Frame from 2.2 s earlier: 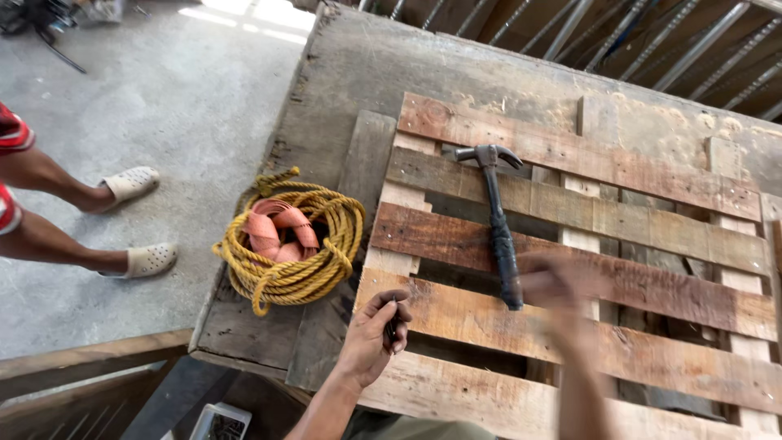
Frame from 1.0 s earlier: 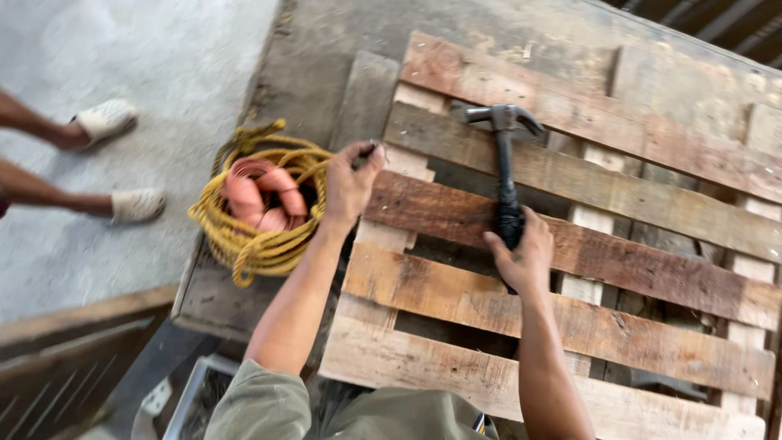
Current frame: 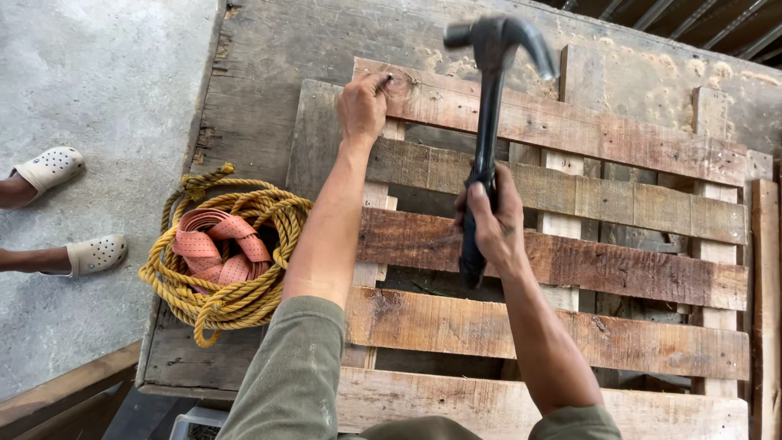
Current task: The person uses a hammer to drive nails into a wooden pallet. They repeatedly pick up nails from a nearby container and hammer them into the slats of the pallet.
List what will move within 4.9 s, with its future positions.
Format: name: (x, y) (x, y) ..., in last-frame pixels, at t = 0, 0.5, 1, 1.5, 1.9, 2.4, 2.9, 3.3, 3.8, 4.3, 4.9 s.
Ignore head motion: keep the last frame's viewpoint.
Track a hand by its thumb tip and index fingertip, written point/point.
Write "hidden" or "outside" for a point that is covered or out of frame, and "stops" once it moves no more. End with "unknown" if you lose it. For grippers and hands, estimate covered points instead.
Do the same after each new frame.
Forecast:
claw hammer with black handle: (485, 147) (447, 133) (427, 145) (554, 134) (439, 143) (428, 165) (433, 157) (660, 174) (571, 105) (482, 251) (522, 337)
small bunch of nails: (380, 83) hidden hidden hidden hidden hidden hidden hidden hidden hidden (330, 294)
steel nail: (389, 78) (379, 82) (375, 83) (359, 117) (359, 117) (359, 117) (359, 117) (359, 117) (359, 117) hidden hidden
left hand: (387, 82)/(388, 80) (386, 86)/(387, 78) (385, 84)/(387, 73) (350, 179)/(332, 170) (345, 171)/(333, 162) (346, 175)/(332, 158) (351, 181)/(339, 166) (348, 180)/(337, 166) (348, 180)/(336, 166) (348, 173)/(327, 164) (315, 282)/(318, 268)
right hand: (473, 191)/(473, 175) (438, 160)/(444, 153) (426, 157)/(433, 157) (508, 180)/(510, 149) (442, 165)/(443, 161) (416, 170)/(419, 176) (423, 165)/(435, 168) (525, 140)/(522, 117) (490, 159)/(481, 149) (476, 251)/(474, 259) (510, 339)/(513, 344)

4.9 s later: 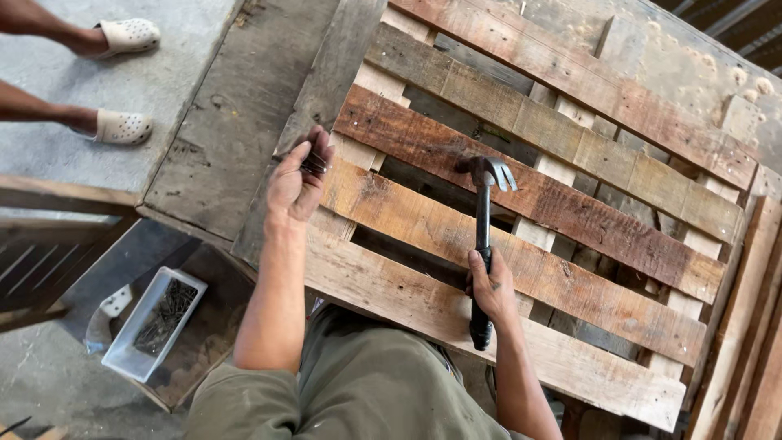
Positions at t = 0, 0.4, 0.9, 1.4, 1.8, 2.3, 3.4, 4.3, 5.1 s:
claw hammer with black handle: (483, 248) (487, 253) (476, 255) (453, 204) (423, 91) (415, 97) (408, 104) (428, 93) (453, 232)
small bunch of nails: (316, 164) (331, 158) (378, 37) (389, 41) hidden hidden hidden hidden (315, 179)
steel nail: hidden hidden hidden (391, 34) (394, 42) (394, 37) hidden (387, 50) (387, 50)
left hand: (305, 147)/(311, 135) (326, 138)/(331, 127) (386, 34)/(383, 30) (389, 35)/(391, 36) (394, 43)/(394, 40) (393, 39)/(393, 38) (345, 117)/(333, 93) (343, 117)/(332, 98) (297, 174)/(302, 163)
right hand: (472, 253)/(476, 264) (476, 256)/(479, 267) (464, 258)/(468, 272) (441, 220)/(438, 226) (413, 105)/(417, 112) (402, 101)/(409, 118) (397, 110)/(417, 124) (405, 108)/(412, 120) (445, 234)/(455, 241)

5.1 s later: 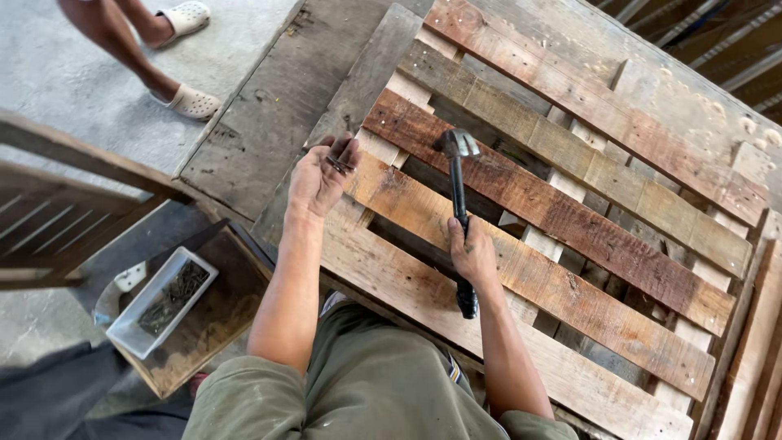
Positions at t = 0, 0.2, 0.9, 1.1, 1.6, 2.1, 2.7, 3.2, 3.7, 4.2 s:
claw hammer with black handle: (461, 220) (471, 222) (453, 216) (443, 216) (441, 216) (409, 139) (444, 103) (398, 155) (443, 135) (410, 192)
small bunch of nails: (338, 160) (350, 164) (360, 99) (370, 94) (377, 95) (352, 112) (322, 132) stops
left hand: (326, 148)/(331, 138) (332, 157)/(344, 149) (374, 97)/(366, 94) (383, 90)/(380, 87) (389, 98)/(388, 98) (392, 103)/(394, 101) (345, 151)/(334, 132) (343, 171)/(338, 150) stops
right hand: (453, 220)/(461, 230) (461, 220)/(467, 234) (443, 216)/(452, 230) (434, 216)/(446, 234) (430, 220)/(433, 235) (386, 159)/(394, 166) (392, 145)/(392, 139) (386, 165)/(387, 175) (399, 162)/(396, 158) (401, 200)/(403, 213)

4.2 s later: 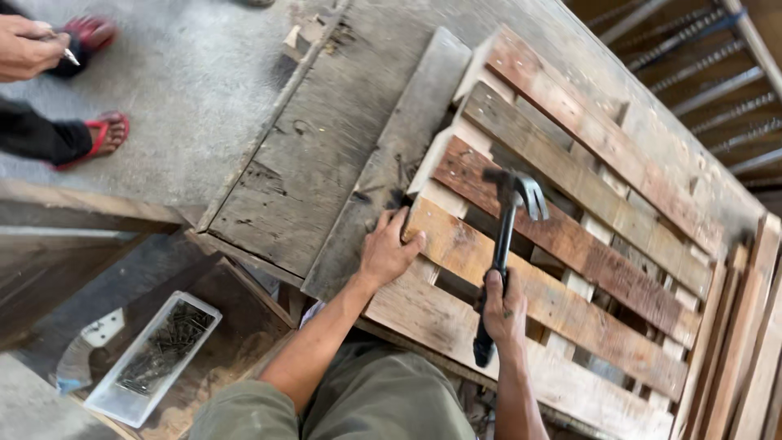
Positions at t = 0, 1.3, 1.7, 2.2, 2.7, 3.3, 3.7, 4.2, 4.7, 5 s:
claw hammer with black handle: (500, 263) (495, 267) (485, 264) (487, 262) (484, 267) (633, 290) (485, 229) (484, 219) (479, 223) (602, 223)
left hand: (422, 234)/(404, 208) (357, 252)/(373, 244) (410, 222)/(399, 200) (419, 127)/(433, 105) (421, 232)/(403, 202) (407, 223)/(403, 201) stops
right hand: (494, 274)/(489, 282) (486, 270)/(483, 278) (478, 268)/(478, 275) (479, 262)/(478, 268) (475, 263)/(474, 272) (567, 322)/(569, 292) (487, 228)/(481, 238) (489, 232)/(488, 239) (484, 236)/(485, 248) (534, 254)/(525, 246)

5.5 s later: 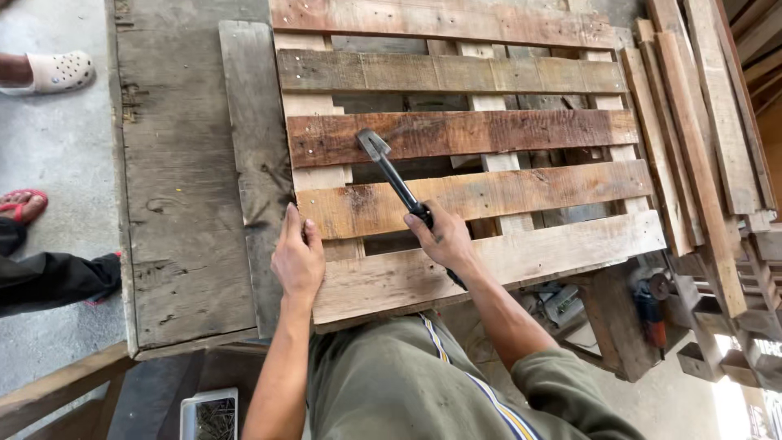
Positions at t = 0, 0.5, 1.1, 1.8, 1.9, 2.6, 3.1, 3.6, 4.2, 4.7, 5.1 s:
claw hammer with black handle: (413, 207) (406, 218) (407, 208) (403, 226) (403, 226) (403, 226) (403, 226) (403, 226) (406, 217) (388, 212) (388, 212)
steel nail: hidden hidden hidden hidden hidden hidden (450, 344) (406, 359) (348, 370) (279, 379) (289, 366)
metal try square with dark handle: hidden (287, 142) (282, 133) (296, 353) (313, 352) (380, 362) hidden hidden hidden (319, 332) (578, 301)
left hand: (311, 224)/(293, 206) (273, 133)/(288, 133) (272, 118)/(281, 133) (327, 349)/(338, 347) (350, 354)/(363, 350) (432, 365)/(431, 352) (454, 348)/(445, 331) (417, 359)/(404, 343) (336, 368)/(336, 360) (262, 370)/(265, 363) (276, 356)/(281, 351)
right hand: (408, 219)/(418, 218) (415, 237)/(426, 221) (414, 227)/(425, 211) (513, 107)/(502, 121) (523, 176)/(513, 179) (689, 134)/(665, 138) (600, 237)/(599, 235) (532, 293)/(523, 265) (431, 270)/(436, 235) (341, 344)/(323, 314) (629, 313)/(637, 302)

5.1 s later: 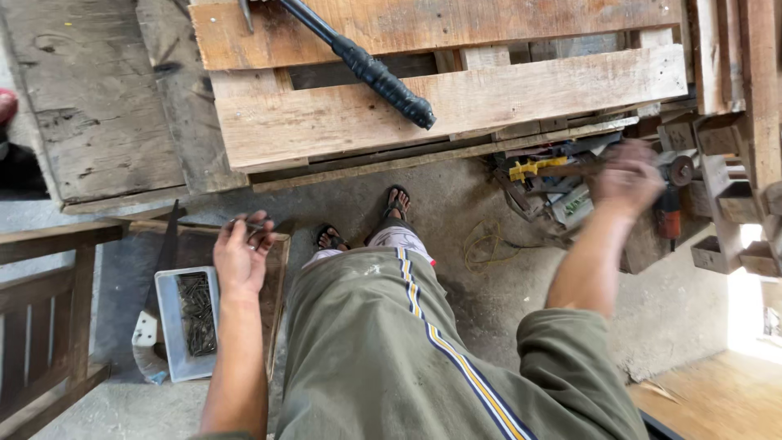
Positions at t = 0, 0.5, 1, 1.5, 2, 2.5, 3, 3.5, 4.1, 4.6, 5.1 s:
claw hammer with black handle: (342, 46) (342, 46) (321, 39) (425, 132) (409, 187) (401, 186) (392, 190) (320, 157) (311, 172) (328, 154) (460, 134)
steel nail: (254, 232) (218, 209) (209, 218) (205, 161) (190, 185) (209, 132) (212, 134) (222, 132) (228, 126) stops
left hand: (239, 222)/(244, 218) (223, 214)/(217, 201) (217, 230)/(204, 220) (205, 163)/(201, 159) (169, 170)/(165, 159) (211, 132)/(204, 126) (212, 133)/(206, 128) (223, 134)/(214, 125) (229, 138)/(223, 131) (214, 161)/(206, 142) (222, 163)/(210, 145)
right hand: (625, 162)/(635, 149) (481, 131)/(491, 115) (319, 72)/(327, 32) (392, 171)/(393, 152) (390, 191)/(390, 179) (382, 189)/(390, 185) (372, 199)/(377, 183) (310, 197)/(304, 140) (297, 189)/(280, 139) (312, 197)/(305, 148) (318, 185)/(314, 161)

